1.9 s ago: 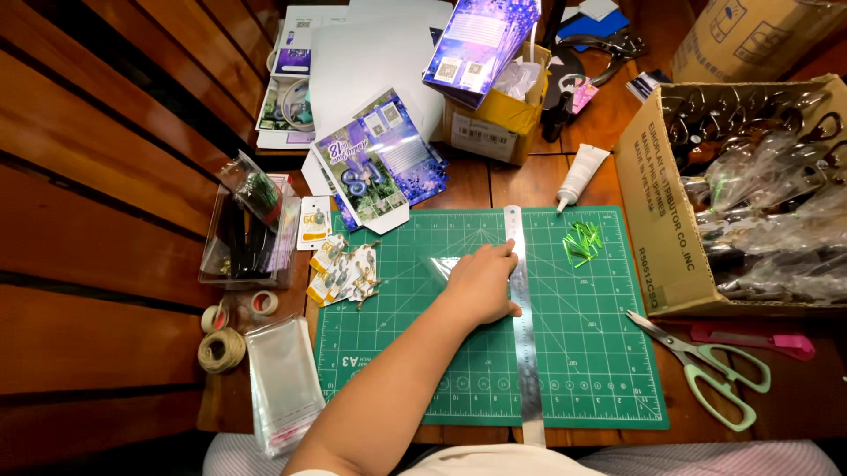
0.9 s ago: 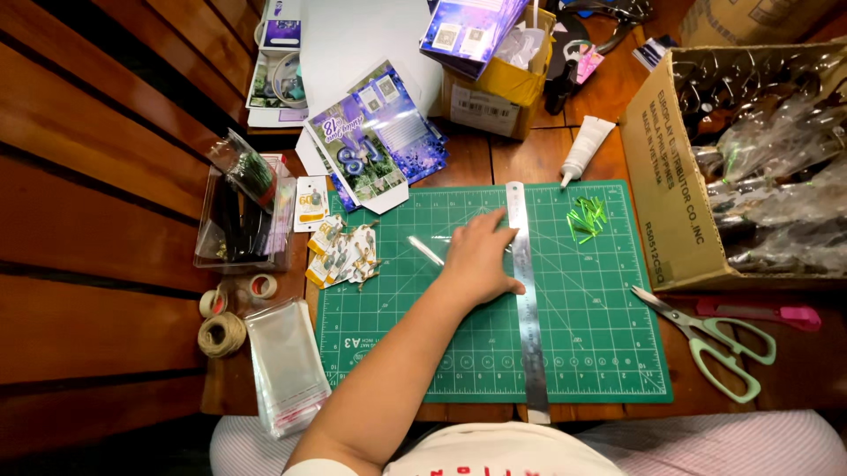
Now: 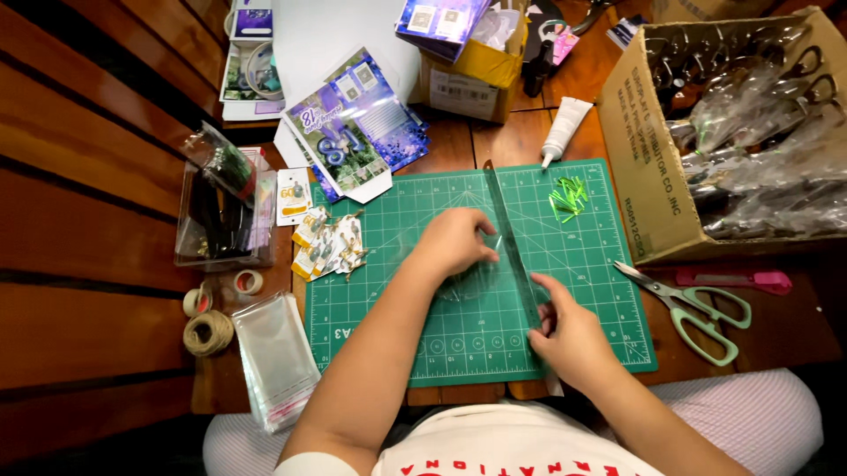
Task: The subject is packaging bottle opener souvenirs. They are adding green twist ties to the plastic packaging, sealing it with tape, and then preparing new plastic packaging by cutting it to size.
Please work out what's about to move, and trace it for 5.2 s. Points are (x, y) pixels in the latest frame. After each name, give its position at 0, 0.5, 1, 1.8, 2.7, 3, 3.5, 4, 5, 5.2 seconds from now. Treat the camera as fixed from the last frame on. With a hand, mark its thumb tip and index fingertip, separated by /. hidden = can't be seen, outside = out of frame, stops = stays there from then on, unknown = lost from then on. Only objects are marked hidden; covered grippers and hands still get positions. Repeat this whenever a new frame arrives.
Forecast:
steel ruler: (516, 264) (619, 257) (620, 251) (625, 268) stops
clear plastic bag: (470, 271) (473, 263) (475, 273) (474, 280) (478, 279) (478, 280) (474, 282) (478, 259) stops
amber bottle-shaped bottle opener: hidden hidden hidden hidden (827, 94) (815, 86) outside (627, 167) (552, 157) (554, 158)
left hand: (499, 263)/(492, 237) (488, 222)/(491, 212) (485, 210)/(488, 216) (486, 217)/(488, 220) (488, 220)/(489, 221) (489, 221)/(490, 222) (486, 218)/(483, 213) (477, 196)/(480, 197) (479, 185)/(502, 200) (480, 186)/(503, 195)
right hand: (536, 336)/(531, 277) (630, 308)/(624, 271) (620, 308)/(615, 276) (815, 73)/(842, 71) outside/(839, 86) outside outside (702, 130)/(737, 119) (607, 147)/(636, 135) (609, 151)/(638, 139)

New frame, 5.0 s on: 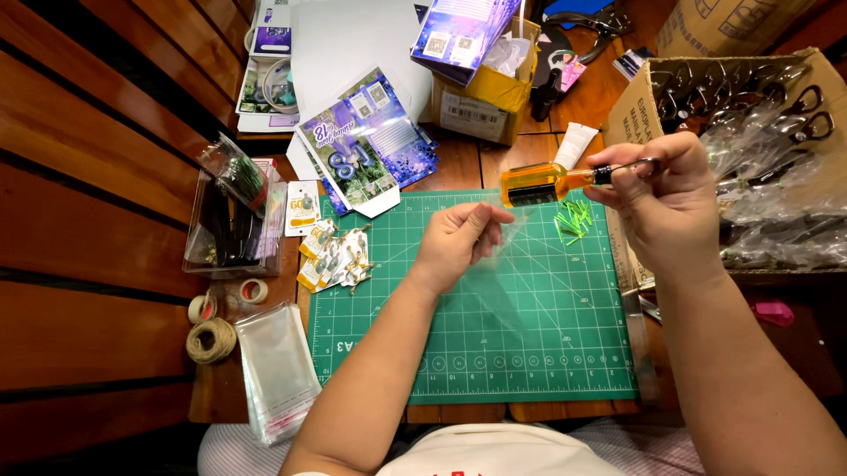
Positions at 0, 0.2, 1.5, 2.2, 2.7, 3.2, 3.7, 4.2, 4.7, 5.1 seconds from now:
clear plastic bag: (496, 275) (490, 276) (503, 282) (499, 273) (501, 270) (494, 282) (485, 288) (487, 280) (499, 274) (495, 277)
amber bottle-shaped bottle opener: (562, 181) (564, 182) (590, 192) (581, 191) (566, 200) (557, 207) (559, 211) (580, 194) (567, 199) (557, 204)
left hand: (489, 204)/(510, 220) (489, 206)/(511, 215) (490, 213)/(499, 223) (499, 222)/(507, 218) (488, 212)/(489, 222) (490, 216)/(495, 221) (486, 214)/(499, 218) (497, 223)/(492, 220) (482, 207)/(490, 223) (482, 207)/(494, 214)
right hand: (617, 174)/(646, 164) (618, 178)/(647, 168) (649, 186)/(672, 178) (637, 189)/(658, 184) (626, 195)/(642, 199) (618, 196)/(636, 198) (609, 206)/(634, 200) (634, 193)/(659, 188) (618, 195)/(639, 188) (616, 194)/(635, 193)

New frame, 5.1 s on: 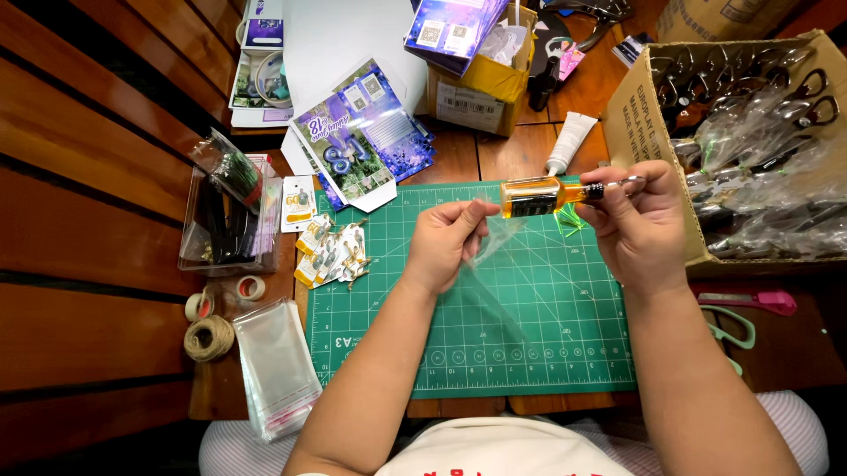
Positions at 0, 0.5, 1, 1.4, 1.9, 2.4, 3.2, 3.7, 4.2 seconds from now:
clear plastic bag: (494, 271) (494, 278) (485, 266) (482, 250) (482, 246) (478, 248) (494, 240) (491, 263) (476, 220)
amber bottle-shaped bottle opener: (556, 196) (550, 209) (565, 219) (535, 257) stops
left hand: (479, 200)/(492, 207) (484, 207)/(495, 227) (482, 216)/(478, 210) (465, 198)/(468, 200) (473, 192)/(471, 194) (458, 187)/(458, 189) (493, 218)/(476, 207) (491, 231)/(477, 227) (482, 224)/(462, 222)
right hand: (616, 184)/(635, 183) (606, 210)/(628, 195) (581, 196)/(595, 194) (535, 247)/(545, 217) (503, 201)/(507, 196) (487, 211)/(483, 199) (488, 195)/(488, 197) (499, 245)/(514, 231) (544, 259)/(544, 246)

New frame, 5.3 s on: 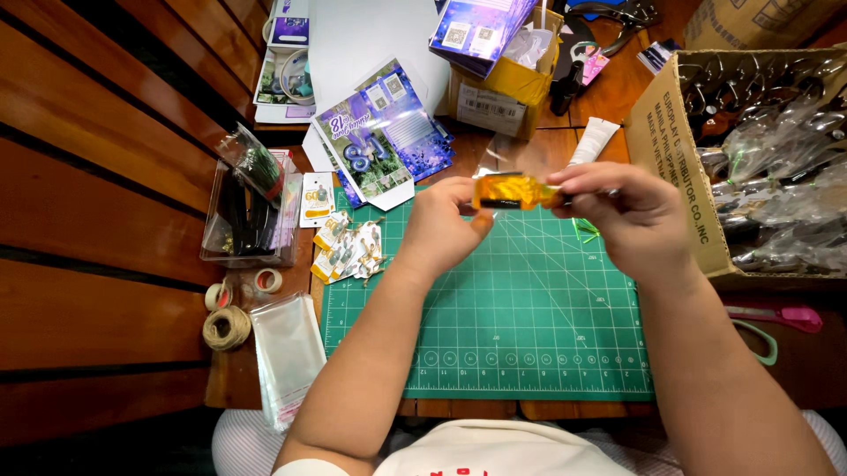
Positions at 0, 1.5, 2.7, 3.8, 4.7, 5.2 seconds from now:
clear plastic bag: (503, 165) (513, 237) (518, 238) (507, 221) (502, 210) (499, 210)
amber bottle-shaped bottle opener: (523, 193) (518, 203) (522, 202) (499, 178) (504, 181) (500, 191)
left hand: (486, 214)/(497, 197) (520, 237)/(502, 179) (503, 196)/(494, 204) (503, 196)/(492, 160) (480, 185)/(476, 179) (479, 172)/(479, 173)
right hand: (577, 200)/(568, 193) (541, 173)/(533, 174) (529, 159)/(524, 154) (520, 190)/(530, 141) (527, 179)/(548, 111) (524, 169)/(511, 136)

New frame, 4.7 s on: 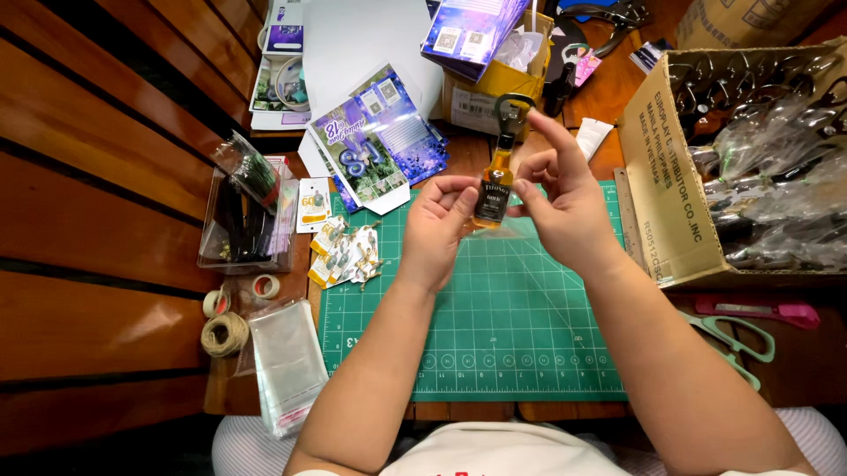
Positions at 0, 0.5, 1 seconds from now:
left hand: (473, 187)/(469, 181) (472, 174)/(472, 176) (473, 165)/(475, 170)
right hand: (519, 180)/(537, 113) (515, 171)/(501, 138) (533, 158)/(518, 153)

